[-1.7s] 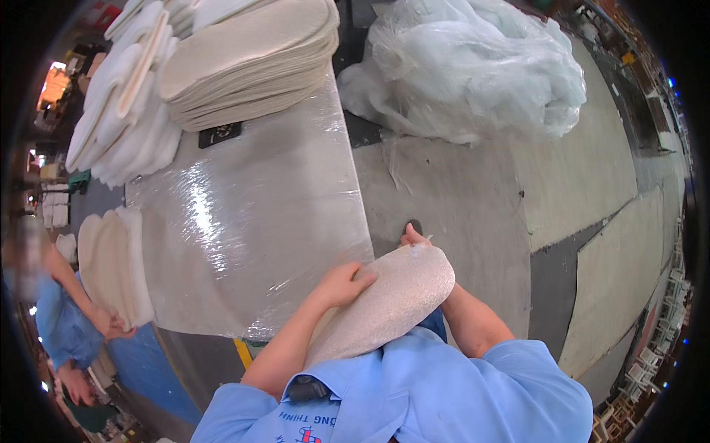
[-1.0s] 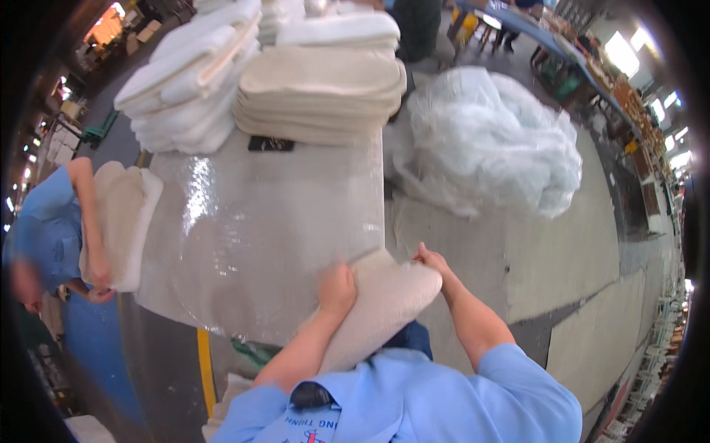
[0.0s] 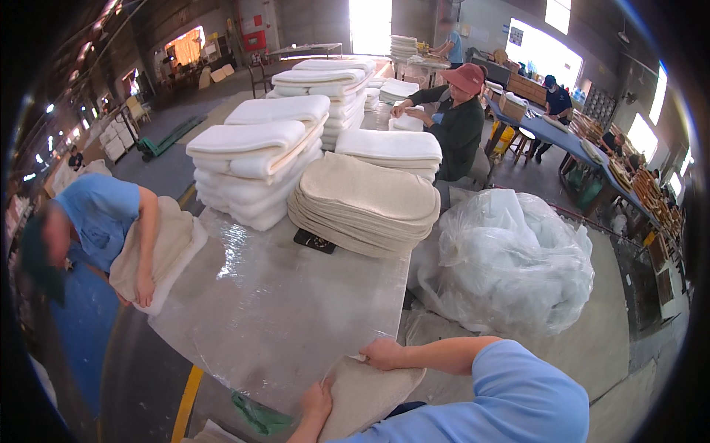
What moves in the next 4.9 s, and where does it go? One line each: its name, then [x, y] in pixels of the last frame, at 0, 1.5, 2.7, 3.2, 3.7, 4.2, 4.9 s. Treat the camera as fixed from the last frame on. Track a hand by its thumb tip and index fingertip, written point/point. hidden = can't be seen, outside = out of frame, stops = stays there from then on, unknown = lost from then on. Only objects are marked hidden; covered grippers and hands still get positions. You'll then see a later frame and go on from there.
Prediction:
beige fabric-covered oval cushion: [364, 396] [347, 400] [354, 401] [359, 405] [361, 406] [356, 404] [336, 389]
left hand: [328, 378]/[323, 385] [306, 394]/[303, 384] outside [313, 416]/[300, 414] [301, 410]/[297, 415] [285, 435]/[290, 433] [240, 412]/[255, 406]
right hand: [366, 362]/[365, 357] [362, 356]/[360, 354] [354, 351]/[362, 345] [369, 355]/[369, 349] [369, 361]/[366, 356] [411, 339]/[400, 348] [406, 327]/[384, 342]

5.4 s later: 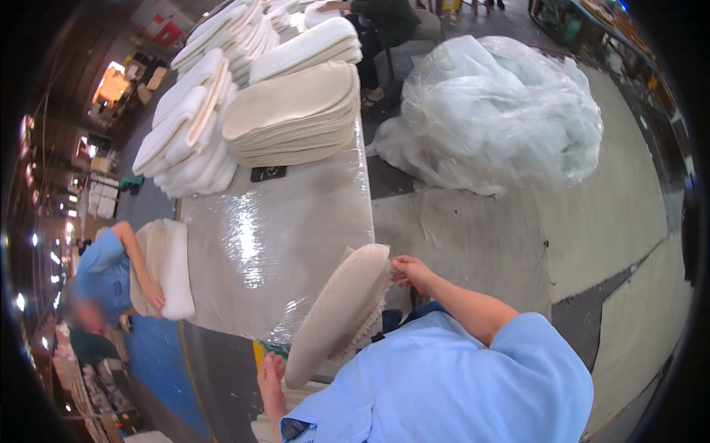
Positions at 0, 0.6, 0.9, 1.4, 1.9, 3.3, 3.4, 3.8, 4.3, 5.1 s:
beige fabric-covered oval cushion: [338, 312] [344, 299] [348, 301] [349, 301] [346, 304] [373, 317] [374, 317] [373, 319] [380, 334] [384, 327]
left hand: [273, 359]/[276, 353] [310, 344]/[298, 320] [309, 340]/[302, 314] [303, 341]/[303, 311] [323, 294]/[331, 284] [428, 303]/[418, 293] [427, 306]/[414, 293] [418, 306]/[412, 297] [425, 295]/[414, 292] [418, 286]/[408, 289]
right hand: [391, 260]/[388, 263] [390, 264]/[387, 271] [407, 272]/[401, 274] [404, 269]/[400, 273] [409, 274]/[400, 276] [431, 293]/[414, 286] [430, 293]/[413, 288] [435, 295]/[415, 289] [430, 292]/[412, 289] [425, 279]/[407, 280]

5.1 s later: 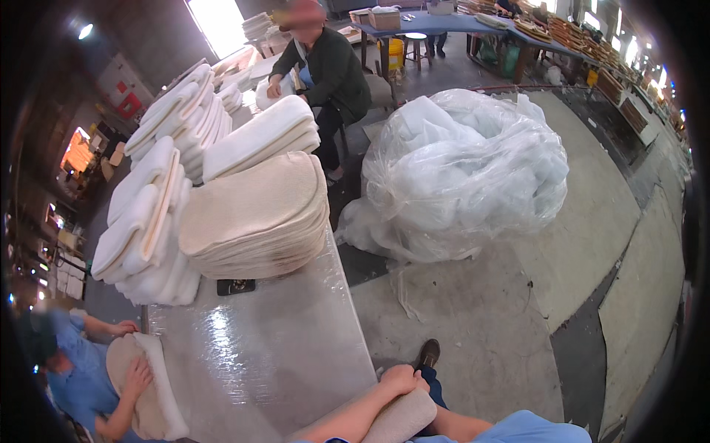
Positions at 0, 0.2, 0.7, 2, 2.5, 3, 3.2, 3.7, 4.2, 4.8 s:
beige fabric-covered oval cushion: [394, 421] [393, 421] [381, 416] [370, 419] [363, 428] [364, 424] [339, 440] [326, 396] [357, 368] [361, 412]
left hand: [420, 377]/[409, 380] [421, 375]/[411, 376] [377, 393]/[367, 389] [323, 412]/[320, 416] [318, 419]/[315, 423] [282, 424]/[286, 423] outside [303, 410]/[293, 399] [323, 336]/[326, 333] [333, 389]/[333, 384]
right hand: [425, 365]/[405, 370] [418, 361]/[400, 368] [419, 368]/[403, 374] [378, 380]/[384, 372] [381, 374]/[389, 368] [383, 375]/[377, 362] [388, 440]/[354, 422] [354, 412]/[344, 389] [366, 422]/[374, 391] [391, 434]/[394, 430]

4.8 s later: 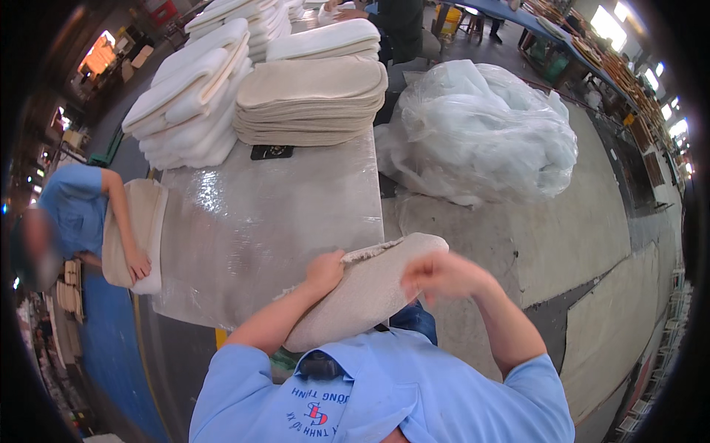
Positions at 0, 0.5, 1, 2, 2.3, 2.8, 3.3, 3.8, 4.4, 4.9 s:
left hand: [342, 261]/[342, 258] [342, 269]/[336, 274] [334, 264]/[329, 265] [315, 262]/[312, 272] [312, 255]/[306, 264] [294, 313]/[293, 320] [299, 308]/[291, 315] [296, 302]/[290, 310] [299, 304]/[293, 308] [314, 307]/[302, 301]
right hand: [405, 290]/[405, 291] [377, 245]/[375, 246] [377, 240]/[377, 243] [385, 239]/[390, 240] [381, 237]/[384, 234] [419, 264]/[435, 265] [411, 260]/[440, 272] [408, 260]/[433, 271] [417, 261]/[439, 252] [402, 268]/[433, 261]

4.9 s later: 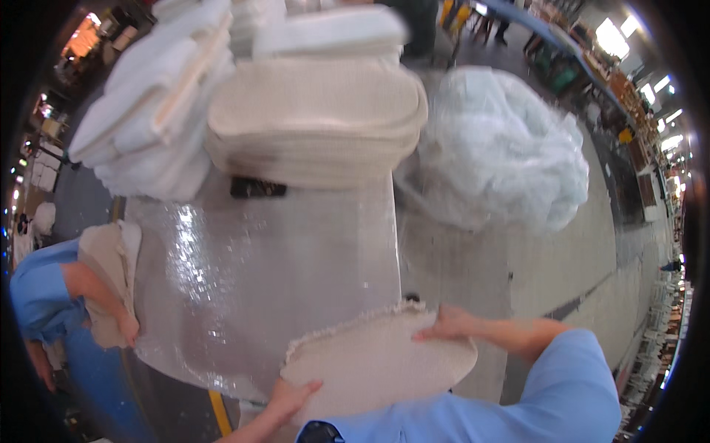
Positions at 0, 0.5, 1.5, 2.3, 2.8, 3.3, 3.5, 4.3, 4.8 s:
beige fabric-covered oval cushion: [375, 360] [377, 368] [375, 356] [362, 351] [392, 357] [370, 355] [371, 351] [383, 350] [376, 352]
left hand: [321, 384]/[303, 370] [296, 366]/[289, 380] [295, 376]/[282, 359] [354, 323]/[340, 308] [377, 314]/[369, 306] [368, 316]/[359, 310] [362, 324]/[348, 324] [353, 320]/[349, 316] [342, 325]/[332, 321]
right hand: [415, 339]/[442, 319] [412, 329]/[434, 320] [466, 300]/[442, 310] [465, 275]/[439, 298] [482, 301]/[458, 320] [410, 319]/[408, 307] [400, 310]/[401, 305] [389, 299]/[392, 297] [364, 305]/[369, 300]

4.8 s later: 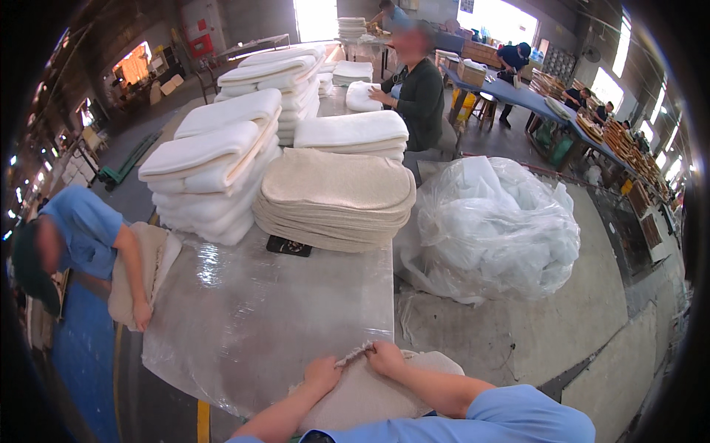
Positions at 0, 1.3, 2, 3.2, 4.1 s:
left hand: [345, 365]/[337, 362] [338, 367]/[329, 372] [336, 362]/[327, 369] [316, 410]/[299, 405] [307, 397]/[306, 412]
right hand: [366, 351]/[370, 349] [395, 346]/[397, 344] [392, 342]/[396, 341] [424, 378]/[443, 359] [420, 365]/[444, 364]

